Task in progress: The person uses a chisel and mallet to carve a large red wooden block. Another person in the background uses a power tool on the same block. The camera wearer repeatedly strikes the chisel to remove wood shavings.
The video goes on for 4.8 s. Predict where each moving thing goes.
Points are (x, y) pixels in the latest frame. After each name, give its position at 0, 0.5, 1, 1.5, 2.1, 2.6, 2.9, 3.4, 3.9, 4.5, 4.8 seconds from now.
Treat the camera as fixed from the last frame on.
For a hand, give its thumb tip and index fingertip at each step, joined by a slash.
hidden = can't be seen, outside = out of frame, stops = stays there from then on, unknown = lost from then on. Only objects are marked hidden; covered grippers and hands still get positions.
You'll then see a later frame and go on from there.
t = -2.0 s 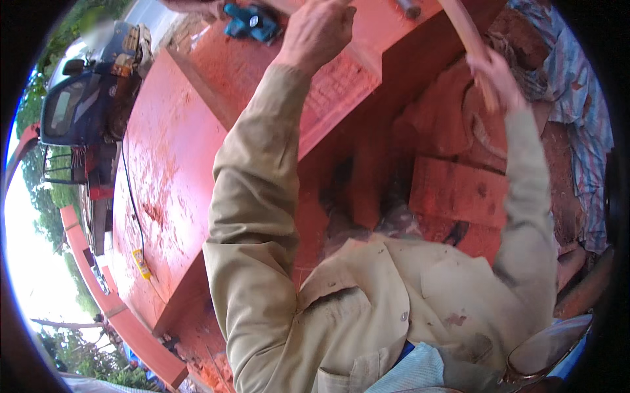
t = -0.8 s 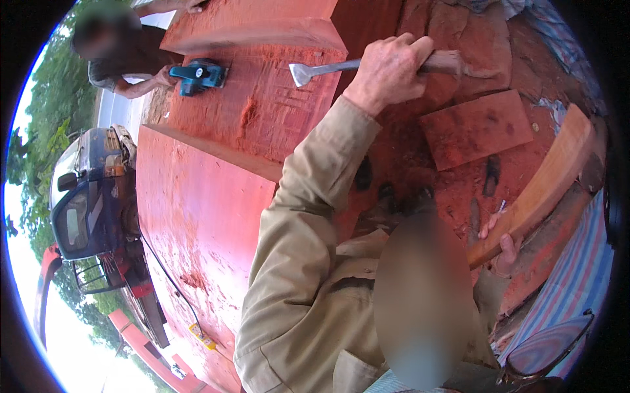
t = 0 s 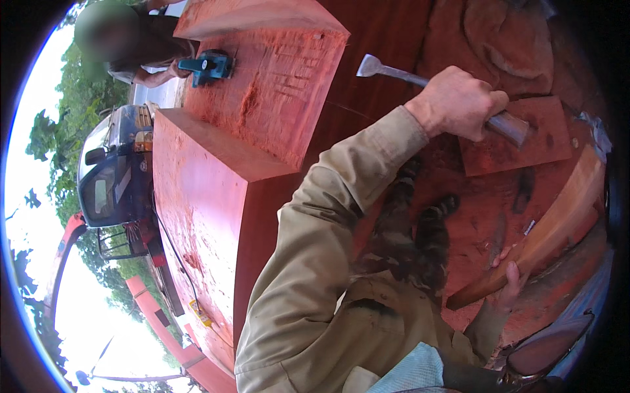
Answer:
wide metal chisel: (418, 81) (405, 51) (396, 56) (391, 55) (384, 45) (381, 38) (358, 33) (394, 52) (383, 46) (372, 36) (369, 33)
curved wooden mallet club: (546, 236) (526, 215) (547, 217) (541, 206) (547, 204) (548, 165) (496, 117) (557, 192) (552, 182) (555, 175) (551, 151)
left hand: (485, 124)/(485, 109) (473, 97)/(475, 82) (468, 99)/(464, 84) (461, 99)/(460, 86) (458, 88)/(459, 72) (458, 75)/(457, 59) (435, 65)/(430, 49) (463, 104)/(466, 82) (455, 96)/(457, 76) (454, 78)/(450, 59) (449, 73)/(446, 53)
right hand: (512, 265)/(517, 242) (496, 244)/(501, 224) (513, 234)/(521, 215) (509, 224)/(513, 208) (518, 218)/(528, 196) (505, 173)/(516, 163) (468, 173)/(490, 154) (529, 192)/(542, 177) (516, 191)/(531, 168) (511, 179)/(532, 156) (499, 167)/(520, 154)

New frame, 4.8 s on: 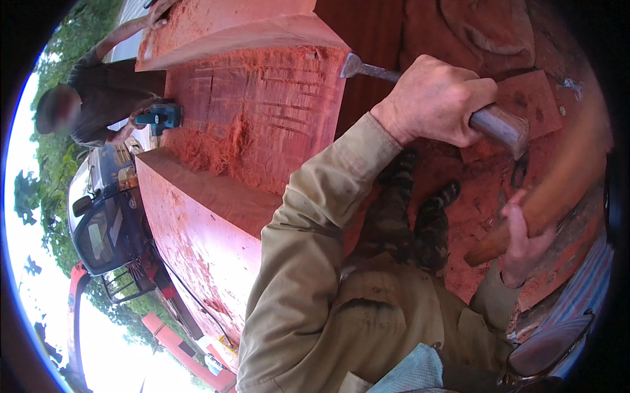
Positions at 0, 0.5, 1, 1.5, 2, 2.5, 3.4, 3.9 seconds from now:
wide metal chisel: (394, 77) (400, 84) (396, 80) (386, 72) (395, 77) (397, 77) (438, 141) (427, 128)
curved wooden mallet club: (559, 189) (567, 223) (567, 219) (564, 205) (556, 155) (554, 210) (526, 201) (531, 201)
left hand: (476, 118)/(476, 101) (479, 135)/(481, 115) (481, 130)/(479, 110) (480, 116)/(479, 93) (478, 119)/(472, 104) (474, 115)/(469, 100) (492, 166)/(493, 154) (481, 157)/(487, 149)
right hand: (514, 206)/(531, 187) (546, 222)/(561, 195) (541, 221)/(553, 192) (514, 205)/(536, 183) (505, 200)/(519, 190) (514, 204)/(531, 184) (501, 227)/(503, 221) (512, 218)/(512, 217)

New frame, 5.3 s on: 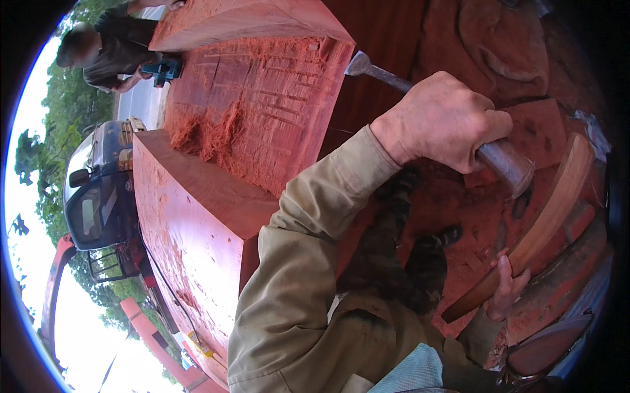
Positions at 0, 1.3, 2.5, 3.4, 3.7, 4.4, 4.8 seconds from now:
wide metal chisel: (405, 86) (396, 76) (399, 78) (383, 68) (371, 60) (405, 79) (389, 68)
curved wooden mallet club: (539, 234) (555, 245) (566, 231) (548, 178) (515, 170) (571, 210) (573, 212)
left hand: (482, 147)/(482, 133) (480, 132)/(481, 113) (486, 140)/(483, 118) (474, 124)/(473, 100) (466, 108)/(458, 88) (484, 144)/(482, 123) (481, 128)/(475, 103)
right hand: (506, 257)/(512, 247) (500, 249)/(526, 227) (517, 248)/(537, 220) (485, 243)/(507, 229) (471, 241)/(501, 218) (503, 251)/(522, 231) (496, 242)/(517, 221)

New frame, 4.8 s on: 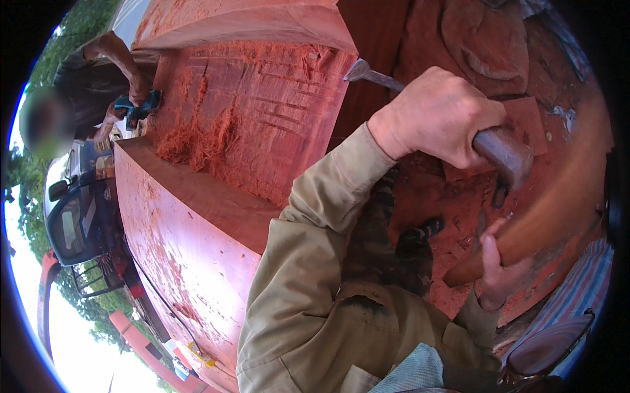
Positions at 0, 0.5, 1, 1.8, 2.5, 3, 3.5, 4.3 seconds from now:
wide metal chisel: (399, 86) (397, 82) (401, 79) (420, 98) (399, 95) (399, 95) (393, 91) (415, 90)
curved wooden mallet club: (553, 211) (555, 210) (534, 173) (556, 198) (557, 168) (554, 211) (532, 171) (561, 202)
left hand: (478, 146)/(476, 126) (477, 136)/(476, 116) (477, 120)/(477, 103) (490, 133)/(490, 122) (480, 127)/(476, 114) (475, 125)/(473, 110) (475, 120)/(467, 104) (486, 129)/(486, 114)
right hand: (486, 238)/(504, 219) (490, 241)/(511, 221) (491, 224)/(512, 208) (512, 230)/(524, 212) (513, 210)/(524, 193) (503, 214)/(514, 202) (500, 209)/(511, 196) (523, 229)/(530, 217)

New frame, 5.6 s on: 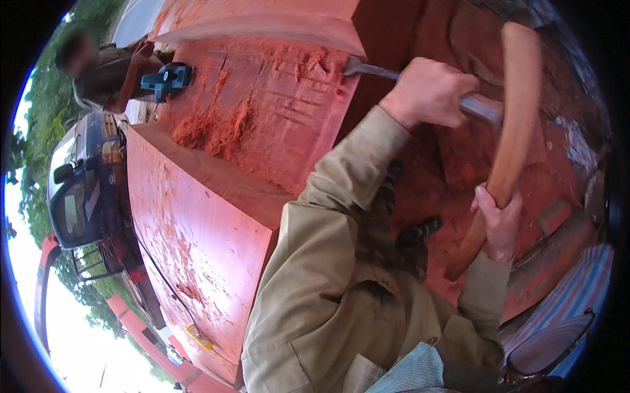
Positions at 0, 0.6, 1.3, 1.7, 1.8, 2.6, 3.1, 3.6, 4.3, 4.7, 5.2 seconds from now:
wide metal chisel: (394, 76) (373, 81) (397, 96) (386, 91) (387, 89) (371, 100) (386, 115) (376, 111) (342, 105) (394, 132) (379, 135)
curved wooden mallet club: (510, 155) (508, 172) (533, 177) (501, 159) (496, 162) (509, 178) (548, 222) (529, 193) (466, 155) (543, 193) (521, 172)
left hand: (460, 108)/(461, 97) (451, 106)/(443, 93) (461, 128)/(458, 117) (457, 121)/(451, 108) (457, 120)/(452, 107) (444, 125)/(438, 113) (453, 149)/(448, 136) (444, 140)/(436, 129) (418, 126)/(416, 114) (456, 170)/(451, 156) (445, 174)/(439, 161)
right hand: (488, 190)/(496, 179) (479, 199)/(485, 190) (492, 201)/(498, 190) (474, 196)/(484, 185) (474, 199)/(484, 189) (477, 208)/(482, 198) (522, 229)/(532, 206) (474, 212)/(482, 200) (458, 202)/(468, 187) (510, 212)/(513, 197) (482, 225)/(499, 201)

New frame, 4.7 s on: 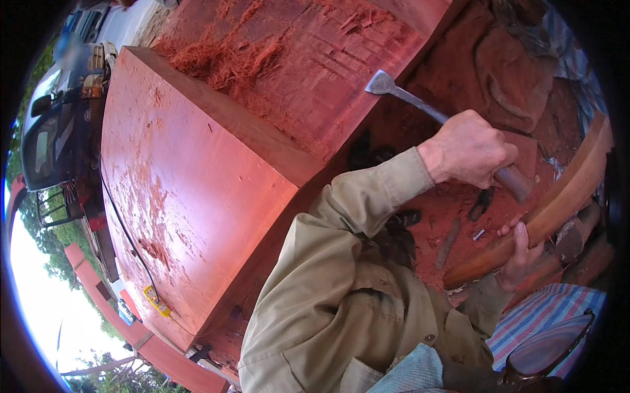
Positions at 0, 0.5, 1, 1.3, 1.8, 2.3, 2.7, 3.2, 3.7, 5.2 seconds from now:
wide metal chisel: (440, 117) (428, 114) (422, 107) (419, 103) (408, 96) (429, 129) (389, 105) (407, 108) (385, 101) (454, 70)
curved wooden mallet club: (551, 216) (540, 193) (545, 216) (522, 196) (498, 184) (536, 209) (502, 175) (522, 177) (484, 177) (552, 199)
left hand: (490, 172)/(490, 158) (482, 173)/(482, 159) (475, 160)/(474, 147) (473, 155)/(469, 143) (459, 143)/(458, 130) (472, 184)/(474, 172) (451, 156)/(452, 144) (461, 165)/(462, 152) (450, 145)/(451, 131) (503, 122)/(504, 111)
right hand: (521, 224)/(524, 212) (496, 229)/(514, 212) (495, 236)/(508, 225) (481, 227)/(492, 217) (468, 220)/(480, 204) (489, 235)/(496, 223) (473, 222)/(485, 207) (481, 218)/(495, 208) (457, 221)/(471, 209) (514, 198)/(519, 194)

